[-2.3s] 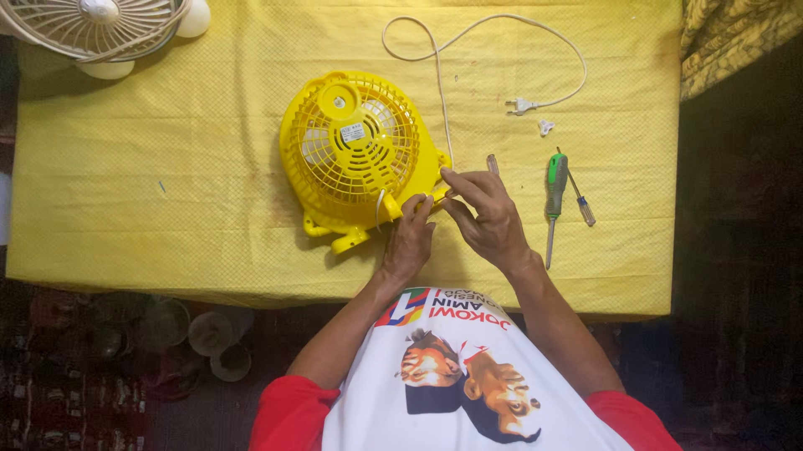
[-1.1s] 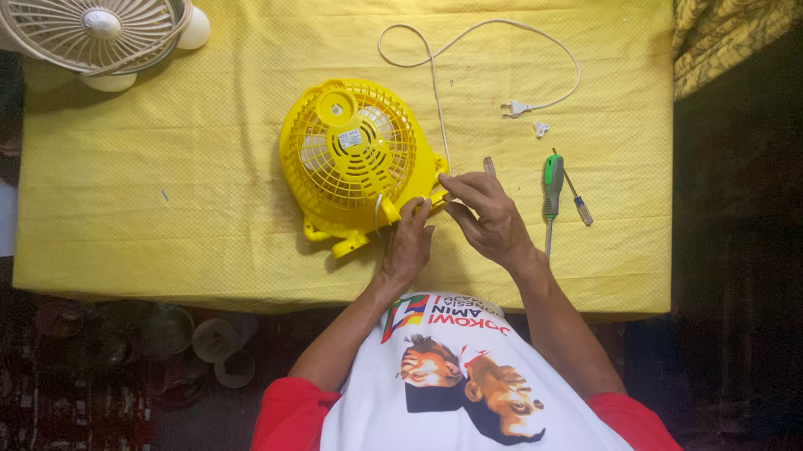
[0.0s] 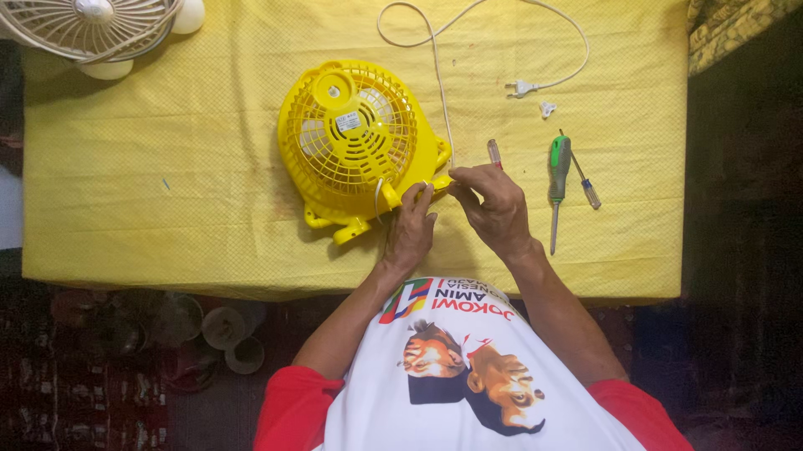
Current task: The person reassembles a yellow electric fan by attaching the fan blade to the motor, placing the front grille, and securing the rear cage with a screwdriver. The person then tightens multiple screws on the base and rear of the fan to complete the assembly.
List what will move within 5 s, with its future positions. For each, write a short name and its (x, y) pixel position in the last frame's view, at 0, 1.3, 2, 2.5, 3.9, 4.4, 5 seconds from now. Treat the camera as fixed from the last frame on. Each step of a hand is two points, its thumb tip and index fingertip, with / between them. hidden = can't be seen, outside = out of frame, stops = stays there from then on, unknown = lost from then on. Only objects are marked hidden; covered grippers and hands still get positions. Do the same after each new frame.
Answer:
black-handled screwdriver: (464, 184) (460, 184) (459, 184) (504, 166) (494, 72) (489, 83) (494, 88)
left hand: (435, 219)/(429, 188) (437, 219)/(430, 188) (437, 221)/(430, 189) (431, 219)/(441, 198) (459, 113)/(447, 92) (440, 86)/(437, 94) (441, 104)/(442, 109)
right hand: (453, 187)/(455, 171) (441, 192)/(441, 164) (440, 191)/(450, 182) (508, 150)/(517, 132) (481, 70)/(481, 66) (466, 76)/(465, 73) (476, 93)/(481, 90)

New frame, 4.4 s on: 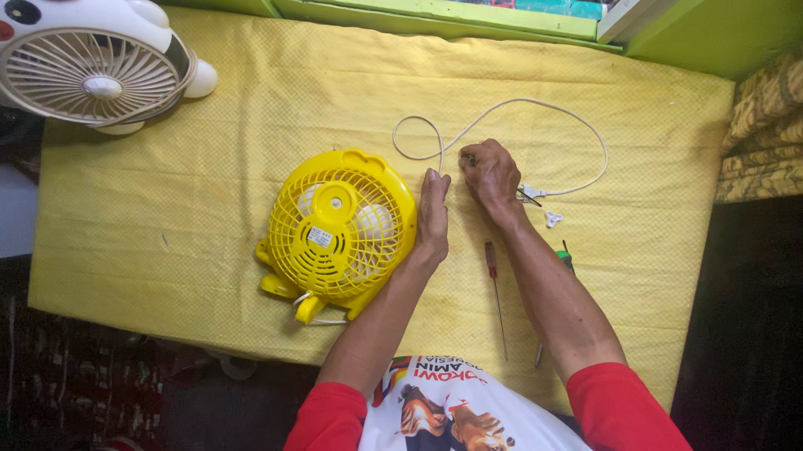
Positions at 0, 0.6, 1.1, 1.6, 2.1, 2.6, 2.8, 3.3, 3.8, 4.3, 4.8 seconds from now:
yellow electric fan: (340, 232) (337, 234) (317, 243) (315, 253) (312, 256) (314, 252) (313, 250) (312, 252) (309, 257) stops
black-handled screwdriver: (487, 170) (485, 195) (426, 311) (418, 322) (417, 317) (415, 313) (412, 310) (419, 307) (417, 312) (413, 313) (421, 326)
left hand: (431, 177)/(432, 170) (422, 219)/(430, 201) (358, 330)/(361, 306) (325, 335)/(329, 312) (369, 335)/(371, 315) (368, 335)/(369, 314) (367, 335)/(368, 314) (369, 335)/(370, 314) (368, 332)/(367, 310) (371, 330)/(375, 306) (368, 330)/(367, 306)
right hand: (463, 160)/(463, 154) (465, 196)/(472, 193) (404, 312)/(408, 306) (397, 319)/(402, 313) (397, 317)/(402, 310) (394, 312)/(399, 305) (392, 310)/(397, 303) (398, 307)/(404, 294) (407, 317)/(407, 300) (407, 318)/(403, 301) (405, 321)/(412, 297)

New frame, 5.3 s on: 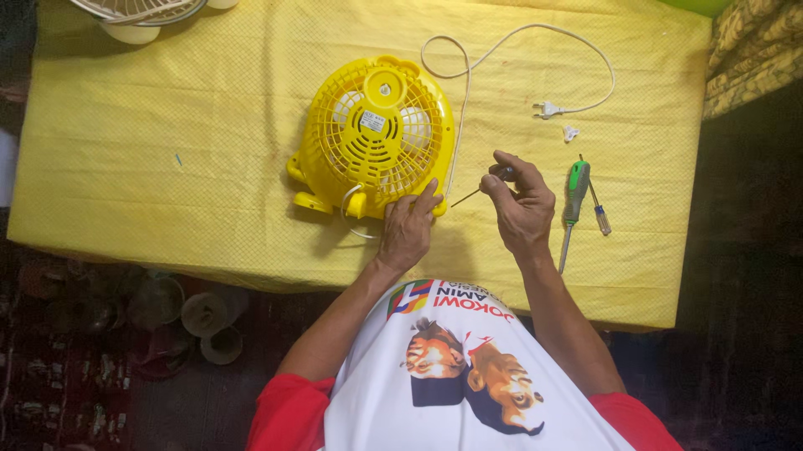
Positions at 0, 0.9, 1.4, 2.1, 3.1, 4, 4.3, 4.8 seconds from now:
black-handled screwdriver: (489, 184) (478, 189) (477, 194) (475, 199) (467, 199) stops
right hand: (486, 180)/(496, 157) (474, 191)/(481, 170) (472, 200)/(476, 185) (469, 205)/(472, 189) (457, 207)/(460, 184) (457, 204)/(461, 184) (460, 205)/(464, 181) (457, 206)/(459, 187)

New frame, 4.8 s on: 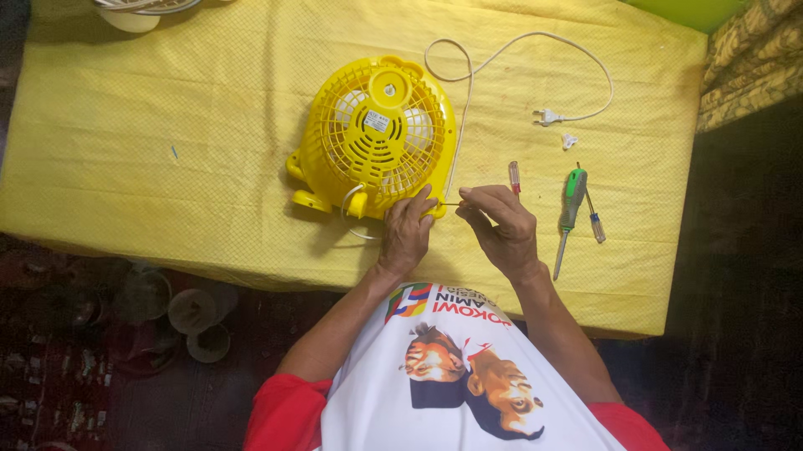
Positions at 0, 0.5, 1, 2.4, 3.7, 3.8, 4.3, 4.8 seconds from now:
left hand: (431, 218)/(428, 187) (433, 218)/(426, 186) (433, 217)/(429, 186) (418, 220)/(426, 188) (417, 228)/(431, 198) stops
right hand: (462, 211)/(465, 192) (462, 211)/(458, 193) (459, 213)/(460, 188) (458, 202)/(455, 176) stops

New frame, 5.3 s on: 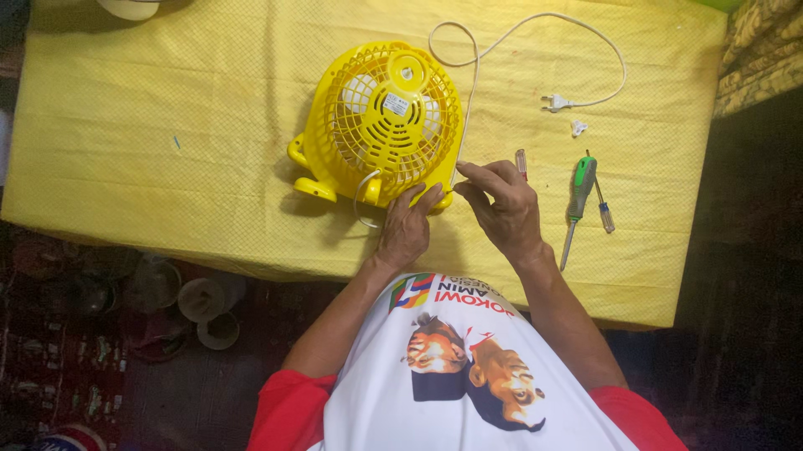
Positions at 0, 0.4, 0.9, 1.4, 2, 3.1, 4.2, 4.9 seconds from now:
yellow electric fan: (381, 124) (381, 124) (381, 125) (380, 125) (379, 126) (399, 122) (396, 119) (409, 121)
black-handled screwdriver: (469, 184) (470, 183) (471, 183) (470, 182) (481, 180) (575, 199) (477, 194) (484, 192)
left hand: (423, 216)/(438, 185) (422, 215)/(438, 185) (425, 214)/(437, 186) (423, 214)/(439, 186) (435, 224)/(442, 189) (447, 221)/(457, 195) (326, 63)/(311, 58) (371, 64)/(372, 64)
right hand: (459, 187)/(463, 159) (463, 186)/(462, 164) (464, 187)/(459, 161) (463, 188)/(459, 158) (471, 177)/(483, 157) (589, 191)/(594, 181) (468, 150)/(466, 148) (471, 148)/(466, 146)

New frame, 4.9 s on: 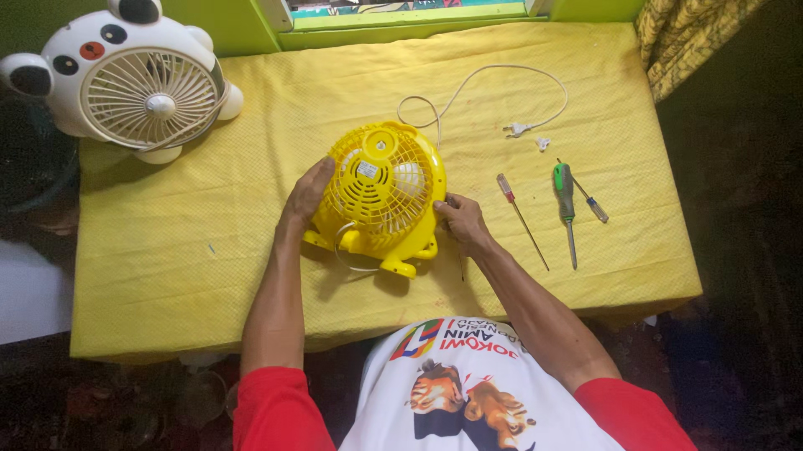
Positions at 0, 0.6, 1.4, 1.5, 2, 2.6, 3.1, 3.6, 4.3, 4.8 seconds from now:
yellow electric fan: (375, 194) (470, 148) (443, 164) (438, 168) (432, 171) (435, 166) (432, 169) (433, 160) (444, 163) (444, 163)
black-handled screwdriver: (459, 238) (541, 204) (512, 207) (507, 210) (503, 218) (509, 219) (499, 234) (498, 230) (484, 225) (486, 222)
left hand: (329, 160)/(336, 158) (418, 107)/(405, 104) (380, 123)/(390, 126) (371, 132)/(388, 137) (349, 197)/(337, 167) (353, 194)/(344, 163) (354, 199)/(335, 166) (346, 194)/(313, 175) (449, 212)/(424, 185) (458, 217)/(441, 193)
right hand: (436, 203)/(433, 202) (536, 170)/(537, 166) (504, 173)/(510, 176) (496, 174)/(502, 178) (495, 178)/(494, 181) (503, 189)/(506, 183) (483, 200)/(483, 195) (478, 207)/(479, 206) (462, 225)/(463, 217) (469, 221)/(473, 214)

